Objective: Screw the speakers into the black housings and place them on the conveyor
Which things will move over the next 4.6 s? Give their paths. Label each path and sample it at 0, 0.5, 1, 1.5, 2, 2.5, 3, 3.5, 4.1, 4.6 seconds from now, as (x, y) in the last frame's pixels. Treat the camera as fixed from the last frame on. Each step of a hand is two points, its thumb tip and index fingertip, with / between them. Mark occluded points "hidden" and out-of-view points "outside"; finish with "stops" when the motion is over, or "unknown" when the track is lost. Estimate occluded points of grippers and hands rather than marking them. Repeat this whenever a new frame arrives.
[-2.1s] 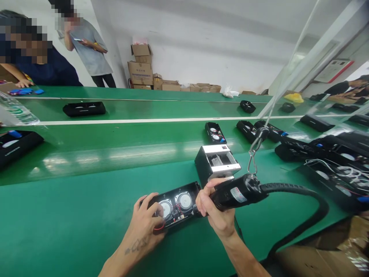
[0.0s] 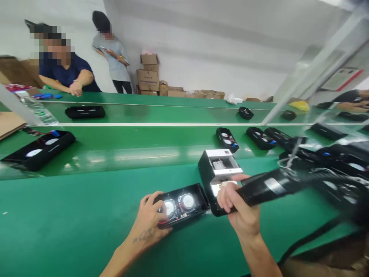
black electric screwdriver: (262, 189) (205, 196) (212, 198) (218, 200) (234, 195) (302, 180) (210, 165) (214, 169) (259, 184) (206, 193)
left hand: (167, 227)/(164, 226) (172, 226)/(169, 225) (172, 226)/(170, 226) (170, 228)/(167, 227) (168, 227)/(167, 226) (167, 226)/(167, 225) (168, 226)/(168, 224) (166, 224)/(166, 224) (167, 225)/(166, 225) (170, 228)/(172, 225)
right hand: (227, 187)/(233, 180) (175, 203)/(180, 194) unknown

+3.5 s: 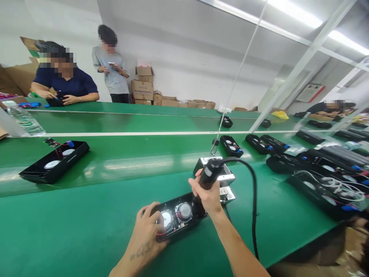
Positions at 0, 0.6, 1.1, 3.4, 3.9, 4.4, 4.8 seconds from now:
black electric screwdriver: (209, 176) (248, 189) (202, 200) hidden (236, 191) stops
black speaker housing: (176, 216) (176, 216) (170, 216) (168, 151) stops
black speaker housing: (56, 162) (56, 162) (56, 162) hidden hidden (166, 232) (161, 224)
right hand: (193, 178)/(200, 175) (220, 188)/(226, 183) (174, 208)/(179, 201) unknown

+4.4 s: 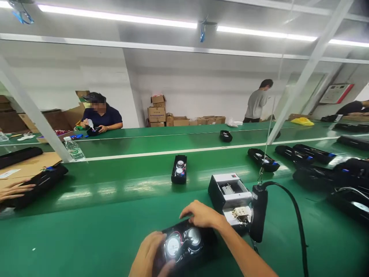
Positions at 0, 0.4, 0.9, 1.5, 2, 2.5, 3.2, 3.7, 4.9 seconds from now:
black speaker housing: (184, 243) (180, 237) (177, 235) (178, 236) (179, 237) (172, 232) (171, 232) (172, 229) (186, 234)
left hand: (170, 263)/(166, 238) (168, 254)/(167, 240) (172, 272)/(175, 249) (168, 276)/(178, 248) (170, 275)/(181, 256) (175, 244)/(175, 223) (175, 244)/(176, 224) (175, 241)/(174, 224) (167, 261)/(174, 261)
right hand: (198, 221)/(182, 221) (184, 241)/(183, 240) (181, 223)/(181, 214) (191, 257)/(189, 267) (197, 263)/(185, 274) (183, 239)/(181, 231) (181, 242)/(180, 237) (178, 240)/(181, 232) (245, 210)/(254, 211)

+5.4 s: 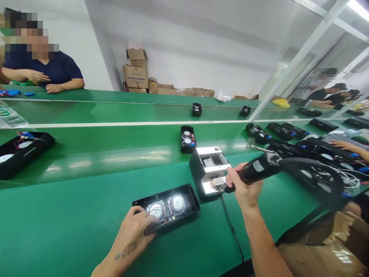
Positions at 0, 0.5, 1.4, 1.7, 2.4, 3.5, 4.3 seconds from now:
black electric screwdriver: (255, 170) (188, 199) (214, 194) (282, 172) (244, 194) (215, 204) (198, 194)
black speaker housing: (166, 209) (159, 211) (161, 211) (166, 209) (167, 208) (165, 209) (156, 209)
left hand: (149, 228)/(155, 227) (153, 230)/(156, 229) (152, 232)/(158, 226) (150, 228)/(155, 225) (150, 229)/(156, 229) (152, 231)/(158, 229) (157, 240)/(155, 218)
right hand: (228, 169)/(237, 171) (160, 206)/(166, 196) (193, 196)/(198, 187) (244, 165)/(257, 164) (214, 192)/(219, 184) (189, 201)/(195, 196) (173, 198)/(177, 194)

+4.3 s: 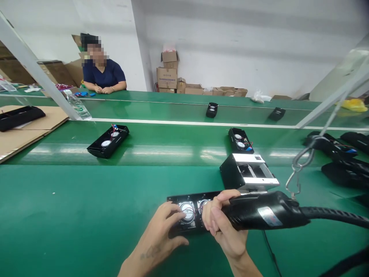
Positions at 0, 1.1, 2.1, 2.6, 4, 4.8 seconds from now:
black electric screwdriver: (259, 212) (298, 246) (246, 225) (223, 215) (316, 205) (307, 205)
black speaker housing: (196, 212) (190, 246) (188, 218) (189, 222) (204, 149) (204, 149)
left hand: (186, 239)/(186, 217) (200, 264)/(186, 214) (186, 229)/(187, 219) (183, 233)/(186, 219) (236, 224)/(240, 235) (225, 217)/(222, 230)
right hand: (216, 205)/(220, 202) (268, 224)/(276, 210) unknown

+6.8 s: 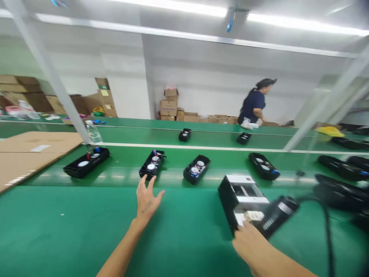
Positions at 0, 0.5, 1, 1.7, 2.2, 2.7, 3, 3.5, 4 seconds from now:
black electric screwdriver: (276, 218) (270, 211) stops
black speaker housing: (152, 164) (158, 171) (191, 231) (202, 228) (204, 230) (207, 227) (206, 226) (207, 225) (207, 223)
left hand: (163, 190)/(156, 177) (158, 189)/(152, 184) (173, 254)/(168, 232) (180, 239)/(184, 232) (183, 263)/(194, 254) (191, 259)/(193, 255) (192, 246)/(188, 235) (193, 244)/(187, 234) (193, 242)/(187, 230)
right hand: (241, 251)/(238, 253) (189, 210)/(189, 201) (200, 227)/(180, 215) (203, 241)/(199, 246) (212, 261)/(201, 270) (205, 262)/(197, 254) (198, 247)/(200, 238) (198, 245)/(198, 239) (199, 241)/(203, 235)

